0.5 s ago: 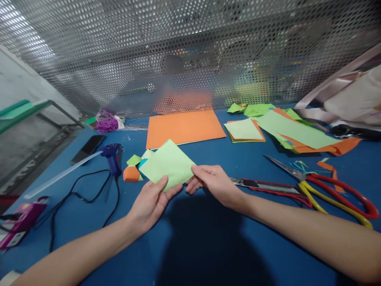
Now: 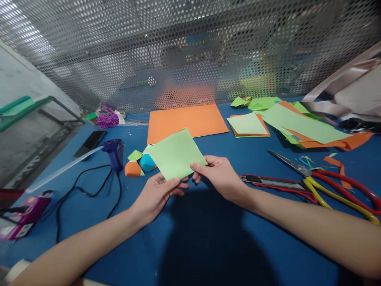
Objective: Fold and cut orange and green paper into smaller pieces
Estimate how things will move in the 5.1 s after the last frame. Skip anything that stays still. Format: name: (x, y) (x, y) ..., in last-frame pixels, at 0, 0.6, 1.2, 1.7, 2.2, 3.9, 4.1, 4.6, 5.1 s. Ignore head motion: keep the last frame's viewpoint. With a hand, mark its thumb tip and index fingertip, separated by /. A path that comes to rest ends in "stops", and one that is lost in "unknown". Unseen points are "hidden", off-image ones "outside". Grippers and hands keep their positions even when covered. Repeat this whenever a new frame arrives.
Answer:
folded light green paper: (176, 154) (176, 161) (179, 153) (192, 188) (193, 188) (195, 200) (190, 203) (193, 195) (202, 196)
red and black utility knife: (274, 184) (274, 184) (274, 184) (274, 184) (261, 180) (240, 205) (236, 206) (234, 215) (232, 218)
left hand: (183, 177)/(185, 173) (186, 180)/(188, 185) (164, 169)/(167, 160) (177, 184)/(176, 171) (187, 204)/(189, 173) (167, 209)/(187, 201) (160, 210)/(181, 204) (166, 200)/(182, 197) (185, 194)/(202, 196)
right hand: (187, 165)/(194, 172) (184, 178)/(184, 176) (192, 169)/(186, 168) (227, 197)/(218, 183) (279, 190)/(265, 178) (263, 209)/(245, 199) (262, 212)/(241, 202) (259, 221)/(238, 210) (255, 221)/(236, 212)

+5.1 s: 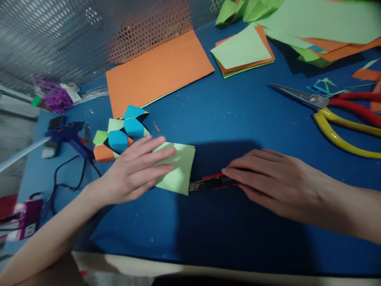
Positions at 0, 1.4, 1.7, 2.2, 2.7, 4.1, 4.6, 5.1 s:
folded light green paper: (177, 169) (176, 185) (176, 186) (176, 184) (176, 185) (176, 181) stops
red and black utility knife: (220, 180) (228, 196) (227, 199) (226, 202) (228, 204) (226, 207) (221, 205) (220, 205)
left hand: (157, 173)/(176, 170) (177, 178)/(187, 169) (175, 177)/(188, 169) (175, 176)/(189, 169) (177, 178)/(189, 169) (181, 185)/(193, 172) stops
right hand: (243, 181)/(221, 176) (259, 192)/(234, 185) (258, 200)/(233, 192) (258, 203)/(234, 195) (257, 208)/(234, 195) (253, 213)/(230, 200) (252, 206)/(227, 196) (253, 208)/(229, 198)

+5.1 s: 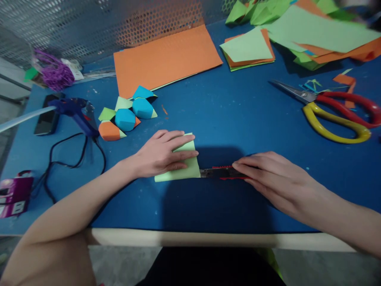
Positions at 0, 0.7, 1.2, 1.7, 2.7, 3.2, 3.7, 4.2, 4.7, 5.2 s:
red and black utility knife: (226, 172) (227, 177) (225, 179) (228, 188) (222, 204) (221, 204) (216, 204) (212, 204) (205, 203) (197, 202)
right hand: (253, 178)/(233, 169) (250, 186)/(232, 174) (249, 187)/(231, 175) (247, 200)/(229, 185) (236, 219)/(227, 203) (235, 217)/(224, 201) (231, 216)/(219, 202) (226, 216)/(214, 200) (219, 215)/(205, 200) (211, 214)/(203, 204)

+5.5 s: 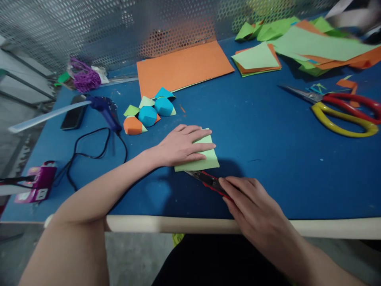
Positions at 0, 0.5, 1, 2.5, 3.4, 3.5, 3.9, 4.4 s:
folded light green paper: (199, 153) (200, 152) (199, 154) (195, 154) (197, 117) (194, 116) (191, 120) (194, 105)
red and black utility knife: (214, 184) (210, 184) (208, 185) (326, 140) stops
left hand: (204, 157)/(213, 147) (205, 158)/(213, 146) (204, 158)/(213, 147) (186, 125)/(193, 115) (192, 114)/(193, 108) (192, 115)/(191, 107) (190, 121)/(190, 112) (196, 125)/(192, 112)
right hand: (228, 197)/(219, 193) (226, 197)/(215, 192) (225, 197)/(214, 193) (206, 144)/(201, 131) (211, 115)/(204, 90) (205, 110)/(205, 85) (203, 113)/(200, 101) (207, 104)/(210, 103)

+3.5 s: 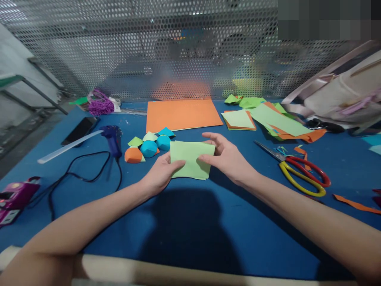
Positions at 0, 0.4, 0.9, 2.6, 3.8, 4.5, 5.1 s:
folded light green paper: (191, 160) (188, 162) (192, 150) hidden (236, 115) stops
left hand: (190, 161)/(190, 150) (187, 164)/(188, 153) (192, 167)/(189, 154) (190, 168)/(189, 161) (189, 169)/(191, 165) (189, 169)/(190, 165) (187, 167)/(188, 167)
right hand: (200, 159)/(202, 137) (199, 159)/(197, 148) (202, 153)/(204, 151) unknown

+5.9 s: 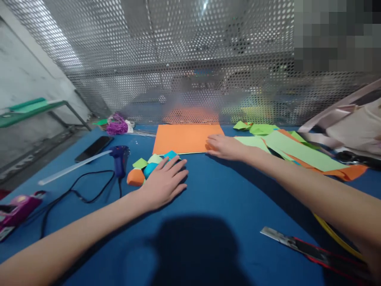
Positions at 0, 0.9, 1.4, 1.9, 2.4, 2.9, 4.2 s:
red and black utility knife: (317, 254) (317, 254) (317, 254) (288, 250) (280, 195) (280, 187) (300, 198)
large orange paper sheet: (189, 138) (186, 136) (192, 161) (204, 205) (213, 235) (231, 266) (242, 273)
left hand: (186, 184)/(188, 174) (171, 167)/(171, 165) (194, 205)/(203, 198) (190, 221)/(188, 225) (194, 255)/(194, 259) (200, 283)/(207, 277) (208, 280)/(206, 276)

